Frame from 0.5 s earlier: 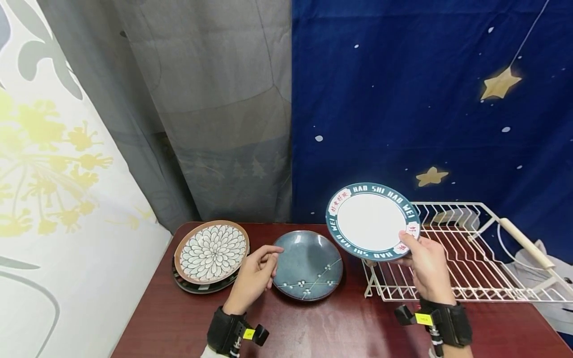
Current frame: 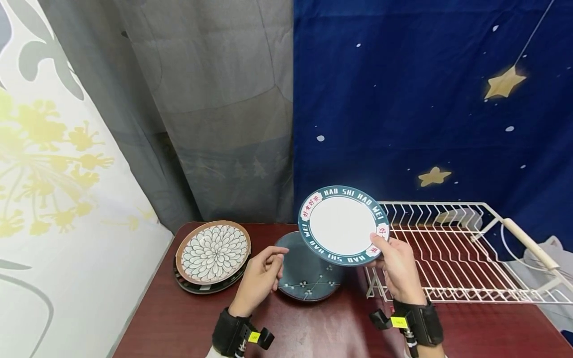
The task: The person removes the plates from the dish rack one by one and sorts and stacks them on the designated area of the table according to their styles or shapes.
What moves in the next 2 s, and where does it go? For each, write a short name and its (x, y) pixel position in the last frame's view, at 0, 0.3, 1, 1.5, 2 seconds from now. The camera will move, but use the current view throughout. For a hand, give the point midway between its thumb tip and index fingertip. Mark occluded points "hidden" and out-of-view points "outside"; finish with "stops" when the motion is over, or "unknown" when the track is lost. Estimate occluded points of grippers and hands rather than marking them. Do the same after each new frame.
white plate with teal lettered rim: (343, 225) (332, 229) (311, 242) (306, 251) hidden
right hand: (375, 236) (364, 240) (340, 251) (340, 252) unknown

